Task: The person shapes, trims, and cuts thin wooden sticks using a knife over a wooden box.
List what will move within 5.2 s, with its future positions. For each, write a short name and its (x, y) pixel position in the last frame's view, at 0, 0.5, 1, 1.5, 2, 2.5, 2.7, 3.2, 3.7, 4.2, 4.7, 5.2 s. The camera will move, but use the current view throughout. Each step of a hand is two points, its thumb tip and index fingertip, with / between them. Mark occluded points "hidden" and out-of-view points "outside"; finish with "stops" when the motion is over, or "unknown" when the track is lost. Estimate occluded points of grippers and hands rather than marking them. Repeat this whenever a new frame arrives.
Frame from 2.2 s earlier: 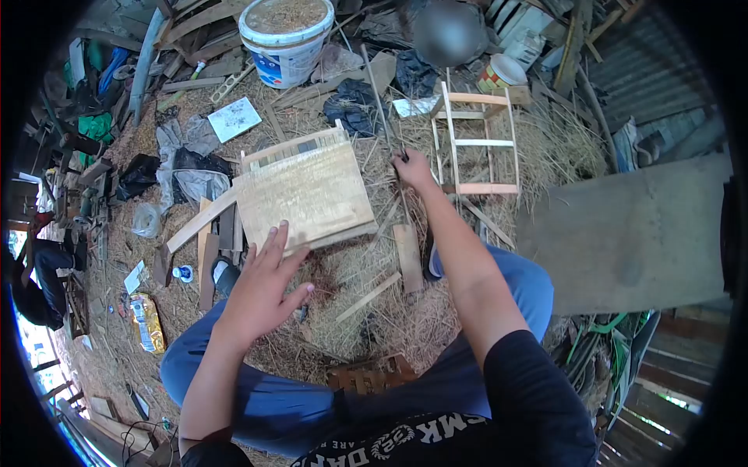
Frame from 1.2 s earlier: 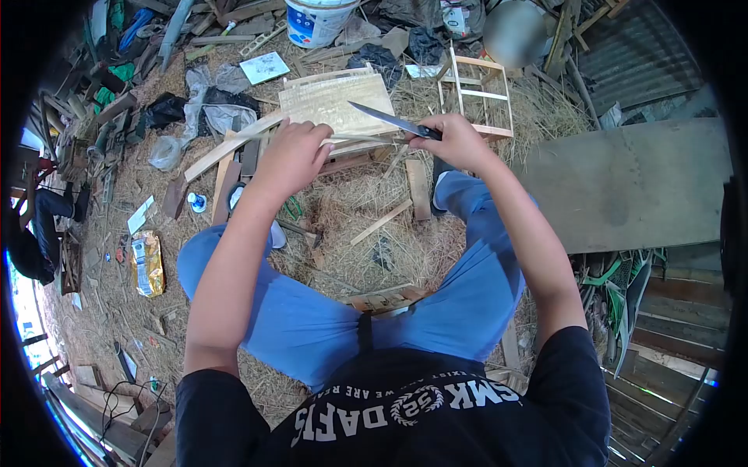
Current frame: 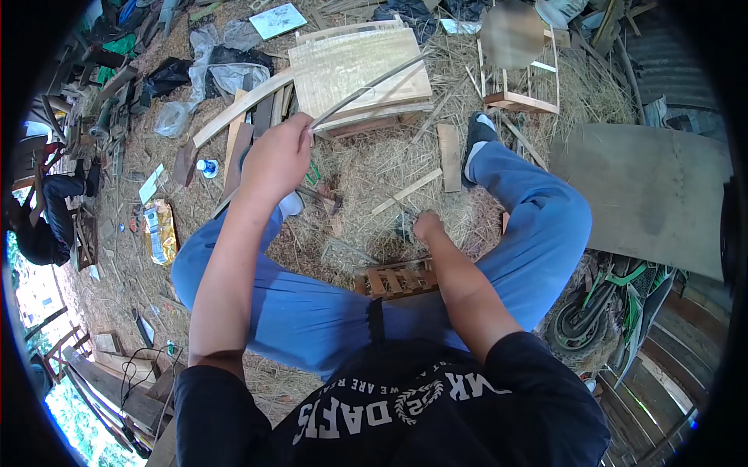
black-handled knife: (411, 212) (411, 212) (417, 200) (438, 160) (482, 71) (485, 57) (478, 46) (494, 35) (491, 19) (561, 24) (588, 50) (574, 73)
long flat wooden strip: (320, 119) (325, 111) (317, 91) (321, 85) (341, 94) (354, 94) (351, 104) (352, 90) (362, 51) (411, 46) (414, 72) (419, 82)
left hand: (308, 130)/(307, 124) (306, 126)/(307, 119) (288, 115)/(287, 110) (287, 116)/(290, 109) (318, 112)/(327, 119) (334, 110)/(348, 119) (342, 110)/(357, 119) (346, 99)/(363, 98) (357, 106)/(357, 96) (372, 133)/(370, 120) (352, 123)/(351, 116) (370, 93)/(339, 46)
right hand: (419, 225)/(420, 219) (413, 220)/(417, 220) (408, 205)/(415, 201) (425, 168)/(430, 165) (480, 106)/(485, 88) (479, 74)/(475, 81) (470, 63)/(467, 72) (476, 47)/(475, 48) (473, 36)/(471, 41) (535, 17)/(532, 30) (554, 34)/(566, 50) (538, 63)/(553, 76)

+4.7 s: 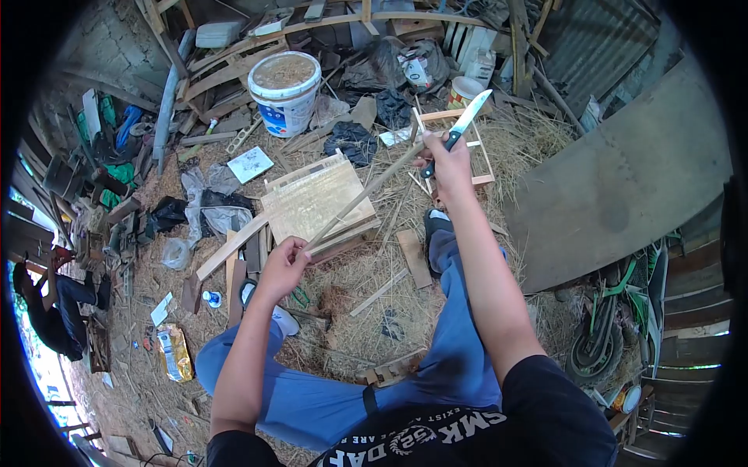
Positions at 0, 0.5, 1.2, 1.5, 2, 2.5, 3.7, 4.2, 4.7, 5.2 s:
black-handled knife: (458, 128) (463, 151) (434, 191) (414, 192) (362, 173) (364, 138) (384, 123) (378, 134) (373, 124) (376, 145)
long flat wooden strip: (362, 195) (370, 201) (409, 212) (397, 213) stops
left hand: (310, 254)/(309, 249) (311, 233)/(285, 205) (318, 240)/(308, 226) (319, 244)/(310, 229) (320, 218)/(312, 204) (325, 200)/(319, 188) (352, 145)/(347, 139) (353, 145)/(348, 142) (353, 146)/(349, 146) (353, 148)/(348, 149)
right hand: (427, 133)/(443, 139) (433, 159)/(448, 162) (415, 214)/(428, 200) (400, 205)/(414, 204) (357, 179)/(360, 182) (365, 152)/(370, 156) (384, 133)/(389, 134) (373, 138)/(379, 140) (369, 123)/(370, 128) (373, 153)/(374, 157)

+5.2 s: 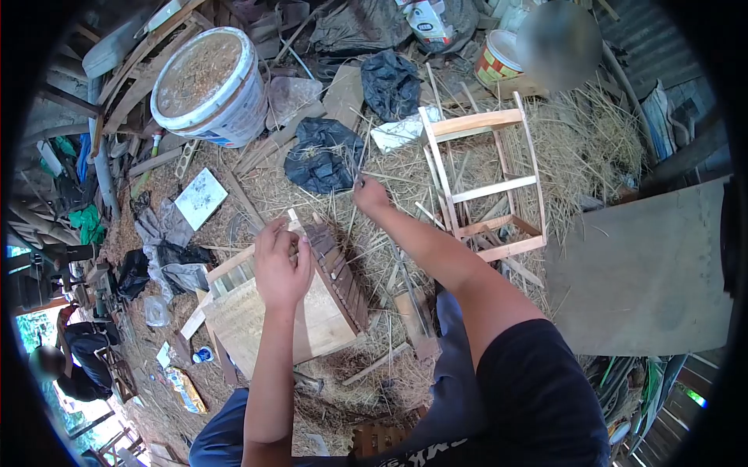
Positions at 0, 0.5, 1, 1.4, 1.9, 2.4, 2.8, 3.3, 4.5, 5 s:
black-handled knife: (362, 163) (315, 114) (301, 94) (305, 92) (318, 77) (323, 82) (267, 135) outside outside outside
thin pale wooden stick: hidden hidden hidden hidden hidden (303, 71) (242, 133) (180, 439) outside outside
left hand: (302, 240)/(294, 242) (284, 235)/(272, 224) (286, 233)/(270, 220) (270, 184)/(264, 176) (277, 209)/(271, 204) (253, 221)/(252, 220) (221, 313)/(217, 303) outside/(273, 462) outside outside
right hand: (357, 181)/(361, 182) (317, 129)/(322, 126) (311, 107)/(312, 92) (311, 104)/(314, 93) (313, 90)/(319, 87) (296, 94)/(305, 91) (243, 148)/(245, 140) (203, 466)/(190, 409) outside outside

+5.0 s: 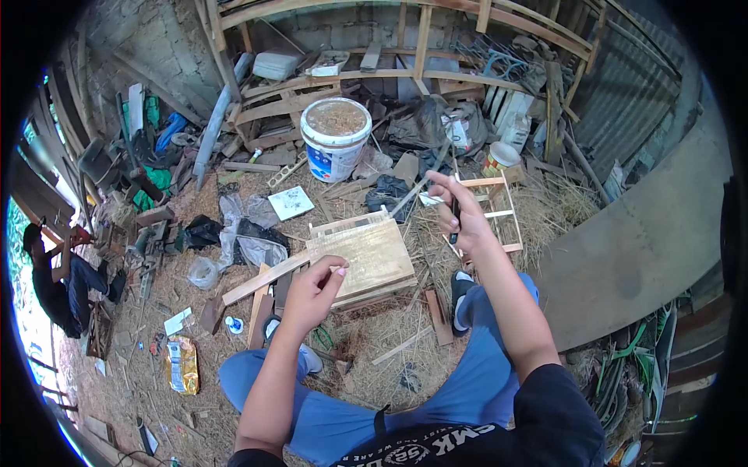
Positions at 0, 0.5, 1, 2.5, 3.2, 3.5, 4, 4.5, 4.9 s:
black-handled knife: (456, 204) (459, 188) (390, 215) (375, 223) (399, 228) (503, 180) (434, 216) (409, 231) (414, 221)
thin pale wooden stick: (397, 208) (418, 223) (404, 219) (390, 245) (397, 242) (358, 255) (381, 282) (335, 234) (332, 228)
left hand: (339, 270)/(341, 266) (346, 280)/(341, 272) (387, 258)/(385, 254) (387, 248)/(397, 265) (392, 244)/(395, 267) (359, 261)/(360, 278) (361, 267)/(361, 269) (297, 222)/(301, 213) (298, 218)/(303, 209)
right hand: (450, 182)/(432, 178) (443, 207)/(444, 206) (393, 242)/(395, 236) (414, 238)/(391, 218) (420, 232)/(429, 227) (508, 190)/(508, 195) (434, 221)/(437, 234) (402, 247)/(406, 254) (405, 243)/(406, 247)

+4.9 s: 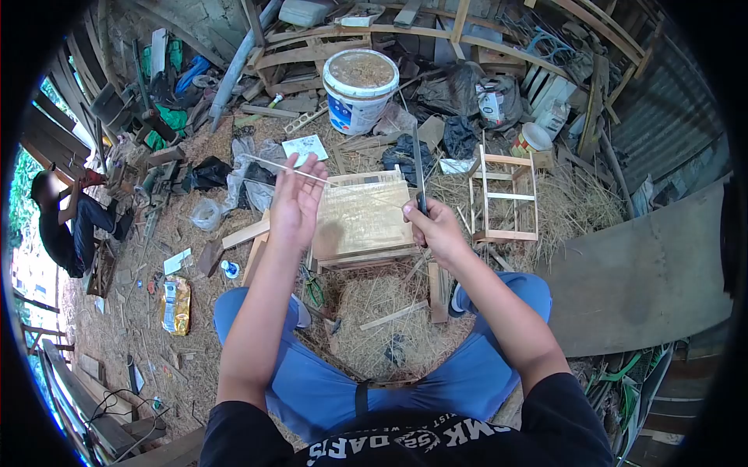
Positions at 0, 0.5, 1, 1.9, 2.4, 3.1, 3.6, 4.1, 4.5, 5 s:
black-handled knife: (420, 187) (413, 190) (424, 183) (427, 181) (451, 175) (430, 212) (378, 257) (353, 253) (353, 253) (358, 242)
thin pale wooden stick: (325, 182) (314, 190) (309, 191) (326, 186) (306, 200) (373, 245) (354, 258) (348, 261) stops
left hand: (289, 167)/(297, 158) (348, 194)/(354, 197) (341, 191)/(350, 192) (336, 190)/(340, 195) (285, 183)/(295, 194) (360, 244)/(360, 249) (343, 265)/(342, 268) (335, 255)/(339, 261) stops
right hand: (405, 210)/(406, 215) (403, 211)/(400, 212) (408, 204)/(406, 204) (407, 206)/(410, 211) (430, 194)/(432, 202) (422, 211)/(430, 219) (391, 270)/(404, 270) (363, 265)/(376, 269) (363, 264)/(377, 268) (367, 256)/(379, 261)

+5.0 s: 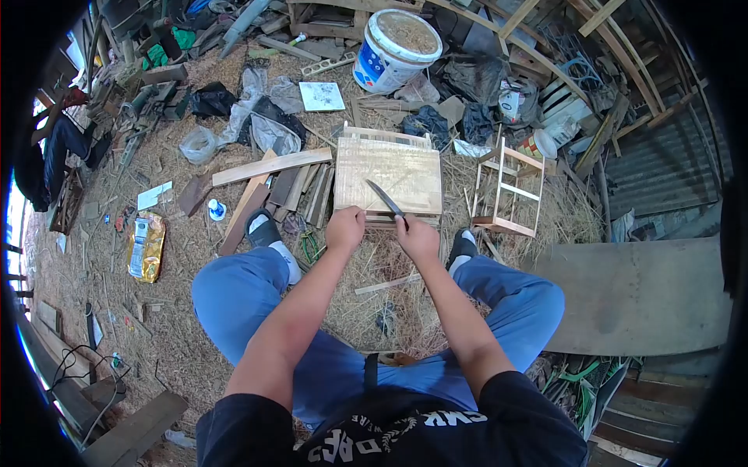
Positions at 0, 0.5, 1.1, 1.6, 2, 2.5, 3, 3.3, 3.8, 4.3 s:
black-handled knife: (389, 202) (393, 200) (377, 215) (386, 213) (410, 197) (393, 205) (379, 211) (386, 210) (406, 198) (398, 212)
right hand: (398, 218)/(407, 226) (402, 217)/(411, 225) (393, 226)/(404, 231) (399, 228)/(410, 236) (412, 216)/(420, 226) (411, 219)/(418, 228) (393, 224)/(403, 234) (395, 228)/(406, 235) (414, 213)/(421, 222) (404, 217)/(393, 231)

